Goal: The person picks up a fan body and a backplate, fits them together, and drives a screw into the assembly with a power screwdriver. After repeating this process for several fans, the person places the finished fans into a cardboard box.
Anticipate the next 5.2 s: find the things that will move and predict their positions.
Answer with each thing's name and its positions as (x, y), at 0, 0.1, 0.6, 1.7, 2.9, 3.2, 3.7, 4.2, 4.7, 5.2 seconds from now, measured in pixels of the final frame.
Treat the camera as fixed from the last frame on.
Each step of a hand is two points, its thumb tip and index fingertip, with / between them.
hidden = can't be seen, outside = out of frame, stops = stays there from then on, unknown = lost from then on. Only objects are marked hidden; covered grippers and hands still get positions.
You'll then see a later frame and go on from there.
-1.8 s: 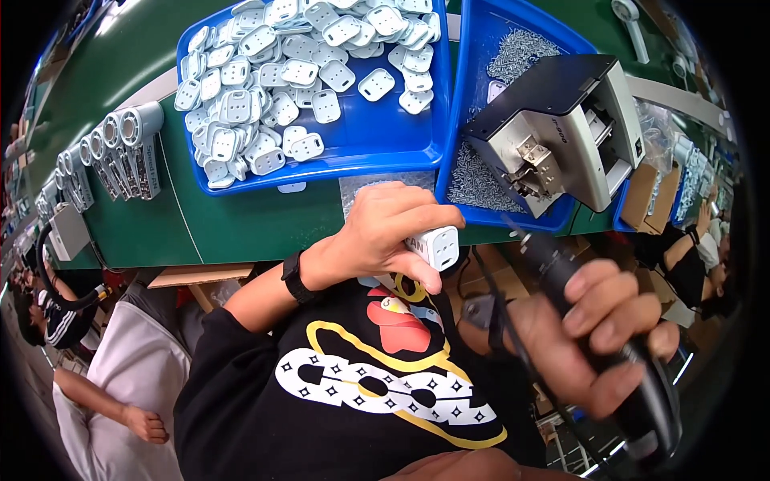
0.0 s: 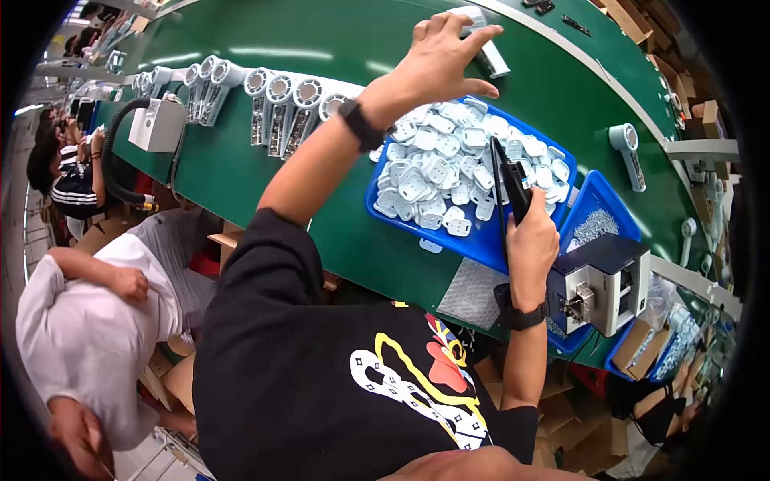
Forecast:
black power screwdriver: (517, 192) (520, 190) (540, 188) (563, 338) (617, 371) (608, 369) (584, 391) (585, 387) (603, 379) (579, 408)
pale blue handheld fan body: (481, 42) (666, 236) stops
pale blue handheld fan body: (333, 112) (333, 112) (312, 182) (496, 307) stops
pale blue backplate: hidden hidden hidden (533, 340) (518, 330) stops
left hand: (491, 79)/(489, 34) (396, 107)/(370, 51) (319, 194)/(301, 161) (496, 341)/(522, 313) (497, 355)/(518, 315) (501, 353)/(524, 314) (503, 359)/(528, 321) (506, 360)/(532, 321) (503, 359)/(527, 315) (503, 360)/(526, 316)
right hand: (510, 215)/(532, 193) (517, 213)/(536, 191) (524, 214)/(551, 198) (521, 334)/(546, 314) (625, 384)/(639, 350) (625, 398)/(636, 359) (587, 450)/(614, 400) (597, 437)/(616, 392) (618, 412)/(633, 375) (595, 462)/(618, 417)

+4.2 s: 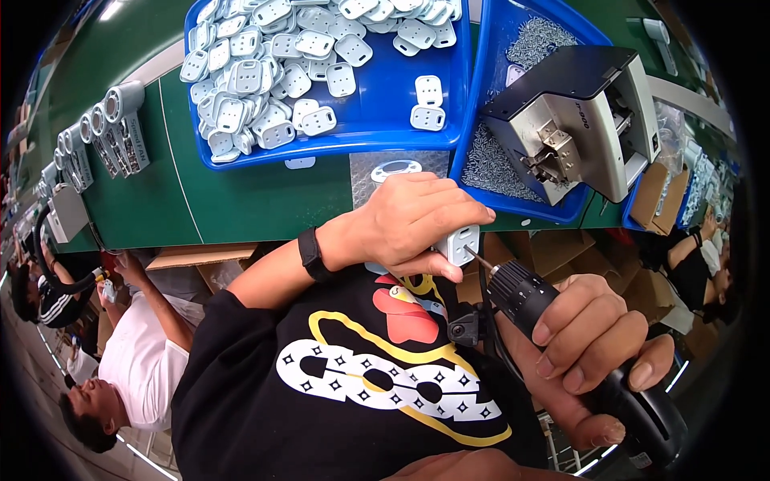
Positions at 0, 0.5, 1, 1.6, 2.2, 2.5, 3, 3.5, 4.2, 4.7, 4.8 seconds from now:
black power screwdriver: (584, 355) (619, 332) (580, 376) (640, 240) (569, 356) (576, 347) (599, 267) (358, 49) (484, 161) (509, 289) (506, 298)
pale blue handheld fan body: (423, 214) (421, 208) (424, 208) (432, 209) (424, 208) (422, 206) (256, 52) outside outside hidden hidden
pale blue handheld fan body: (128, 123) (128, 123) (128, 123) (128, 123) (128, 123) (128, 123) (128, 123) (128, 123) (140, 198) (402, 202) (407, 199)
pale blue backplate: (463, 244) (460, 241) (461, 239) (469, 241) (462, 241) (460, 239) (299, 33) outside outside hidden hidden
pale blue backplate: hidden hidden hidden hidden hidden hidden hidden hidden (406, 173) (450, 223) (458, 220)
left hand: (461, 284)/(484, 216) (454, 286)/(474, 207) (455, 287)/(473, 209) (461, 285)/(480, 212) (458, 284)/(475, 213) (459, 281)/(475, 212) (342, 81)/outside outside (151, 188)/(110, 202) (452, 284)/(454, 199) (463, 264)/(464, 196)
right hand: (594, 459)/(640, 373) (641, 406)/(674, 322) (596, 474)/(643, 407) (670, 261)/(674, 196) (584, 465)/(638, 394) (580, 454)/(620, 382) (549, 234)/(584, 170) (371, 83)/(384, 43) (407, 177)/(464, 108) (442, 246)/(517, 213) (448, 250)/(518, 227)

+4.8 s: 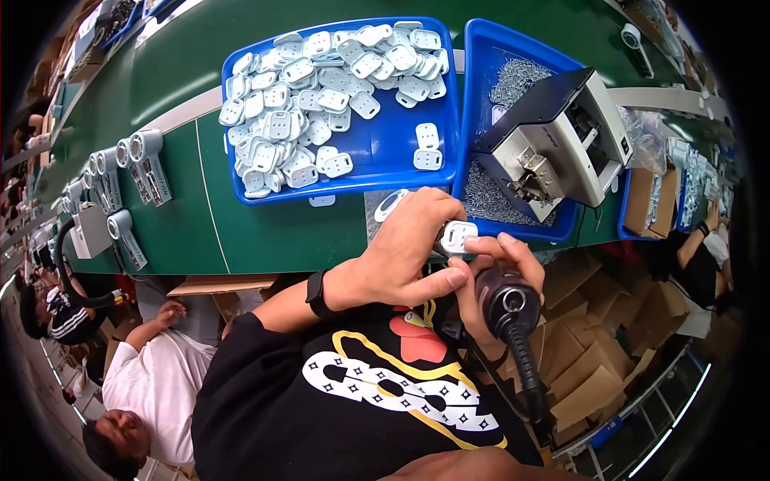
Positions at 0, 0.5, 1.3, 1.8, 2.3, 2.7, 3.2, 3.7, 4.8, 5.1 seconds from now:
black power screwdriver: (505, 301) (513, 250) (622, 222) (625, 266) (588, 339) (626, 216) (625, 220) (607, 323) (565, 319) (630, 220)
pale blue handheld fan body: (415, 222) (426, 219) (433, 224) (430, 223) (432, 222) (433, 226) (434, 225) (430, 222) (436, 222) (441, 224)
pale blue backplate: (458, 237) (454, 245) (462, 250) (458, 249) (461, 248) (462, 253) (463, 252) (458, 248) (466, 248) (469, 250)
left hand: (465, 274)/(462, 217) (452, 257)/(459, 224) (459, 290)/(470, 236) (457, 290)/(467, 234) (457, 291)/(470, 234) (459, 293)/(477, 235) (453, 300)/(463, 241) (455, 288)/(472, 231) (462, 290)/(476, 232) (463, 294)/(477, 233)
right hand: (452, 266)/(507, 235) (454, 253)/(495, 214) (640, 205)/(638, 184) (650, 274)/(668, 231) (626, 427)/(656, 365) (640, 205)/(644, 177) (655, 234)/(663, 195) (646, 401)/(677, 327) (594, 400)/(626, 339) (638, 198)/(633, 179)

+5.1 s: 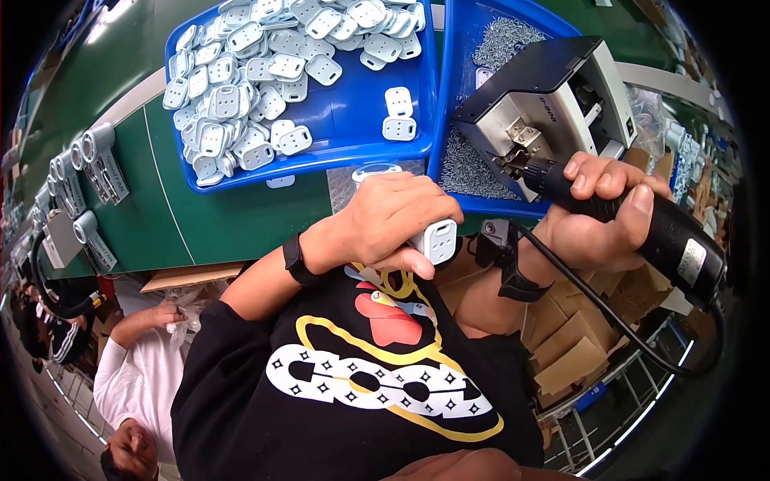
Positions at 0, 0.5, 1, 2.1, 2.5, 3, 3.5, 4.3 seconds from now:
black power screwdriver: (632, 219) (553, 351) (562, 376) (443, 131) (415, 180) (448, 220) (639, 219) (539, 346)
pale blue handheld fan body: (407, 209) (401, 206) (384, 226) outside outside outside hidden hidden
pale blue handheld fan body: (105, 161) (105, 161) (105, 161) (105, 161) (107, 181) (337, 227) (385, 225) (381, 222)
pale blue backplate: (440, 240) (438, 238) (435, 259) outside outside hidden hidden hidden
pale blue backplate: (399, 127) (399, 127) (399, 127) (396, 155) (372, 201) (389, 248) (406, 245) (423, 250)
left hand: (435, 288)/(451, 215) (437, 284)/(450, 214) (445, 297)/(455, 224) (137, 197)/(110, 202) (112, 198)/(101, 198) (407, 297)/(396, 227) (406, 229)/(412, 228) (419, 222)/(415, 231)
right hand: (644, 196)/(638, 170) (565, 444)/(613, 382) (574, 443)/(623, 379) (378, 155)/(417, 98) (353, 215)/(386, 140) (379, 259)/(422, 183) (643, 219)/(641, 170) (538, 468)/(604, 372)

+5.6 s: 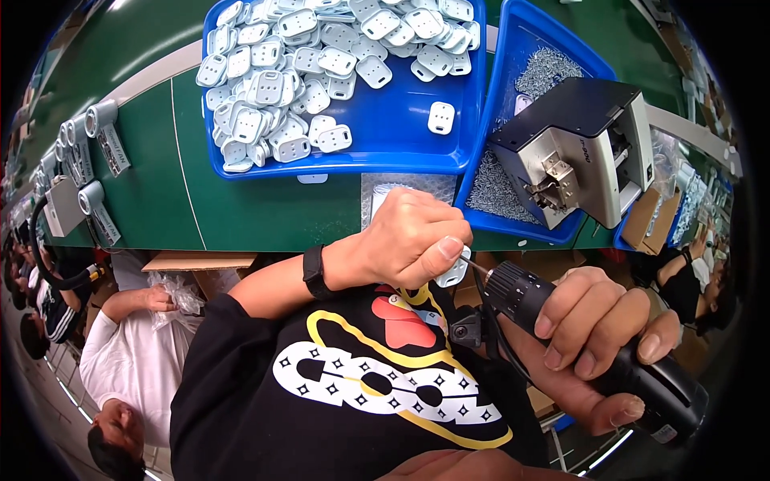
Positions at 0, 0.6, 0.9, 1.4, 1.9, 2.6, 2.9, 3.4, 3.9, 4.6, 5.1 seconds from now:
black power screwdriver: (590, 343) (593, 247) (443, 91) (488, 138) (458, 231) (502, 218) (502, 215) (512, 218) (496, 208) (472, 226) (461, 258)
pale blue handheld fan body: (415, 232) (252, 58) outside outside stops
pale blue handheld fan body: (108, 135) (108, 135) (108, 135) (113, 138) (314, 278) (314, 278) (314, 278) (267, 259) (151, 186) stops
pale blue handheld fan body: (99, 212) (99, 212) (99, 212) (99, 212) (99, 212) (99, 212) (99, 212) (99, 212) (99, 212) (129, 262) (371, 251)
pale blue backplate: (454, 267) (425, 98) (402, 21) outside outside hidden hidden hidden hidden hidden hidden
pale blue backplate: (440, 118) (440, 118) (440, 118) (437, 156) (405, 250) (462, 223) (467, 214) (482, 215) (465, 209) (432, 236) (416, 279)
clear plastic handle cover: hidden hidden hidden (120, 157) (260, 191) (164, 186) (133, 181) stops
left hand: (459, 245)/(452, 248) (326, 32)/(303, 49) outside (136, 155)/(113, 164) (271, 216)/(274, 173) (174, 181)/(163, 173) (155, 171)/(127, 171) (272, 259)/(241, 226) (123, 212)/(112, 222) (123, 264)/(103, 236) (413, 313)/(423, 257)
right hand: (619, 443)/(652, 345) (563, 216)/(571, 180) (448, 115)/(474, 101) (418, 158)/(462, 90) (391, 277)/(425, 175) (444, 225)/(473, 172) (462, 216)/(488, 172) (476, 215)/(499, 174) (459, 210)/(483, 166) (425, 255)/(457, 163) (404, 298)/(443, 213)

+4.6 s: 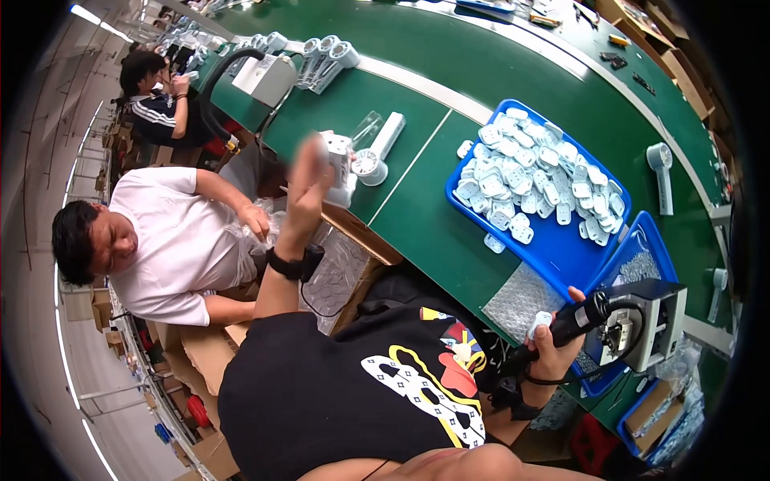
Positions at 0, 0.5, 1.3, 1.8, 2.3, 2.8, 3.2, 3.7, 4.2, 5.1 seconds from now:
black power screwdriver: (569, 326) (559, 337) (626, 403) (632, 372) (656, 388) (654, 381) (627, 395) (640, 360) (640, 373) (587, 201)
pale blue handheld fan body: (337, 168) (523, 298) (541, 315) (542, 319) (543, 322) (541, 319) (539, 320) (535, 320) (529, 308) (516, 55)
pale blue backplate: (540, 323) (525, 339) (547, 337) (554, 341) (555, 343) (554, 339) (554, 339) (555, 339) (552, 333) (543, 80)
left hand: (334, 163)/(333, 133) (513, 358)/(539, 325) (534, 364)/(550, 326) (536, 370)/(553, 331) (538, 368)/(557, 330) (539, 368)/(555, 329) (539, 366)/(554, 329) (538, 369)/(552, 330) (537, 359)/(552, 317) (372, 47)/(352, 29)
right hand: (541, 325)/(575, 288) (520, 341)/(561, 306) (648, 428)/(665, 413) (640, 405)/(662, 378) (669, 379)/(679, 381) (669, 372)/(678, 370) (657, 421)/(669, 401) (661, 386)/(672, 359) (653, 393)/(667, 365) (574, 224)/(595, 198)

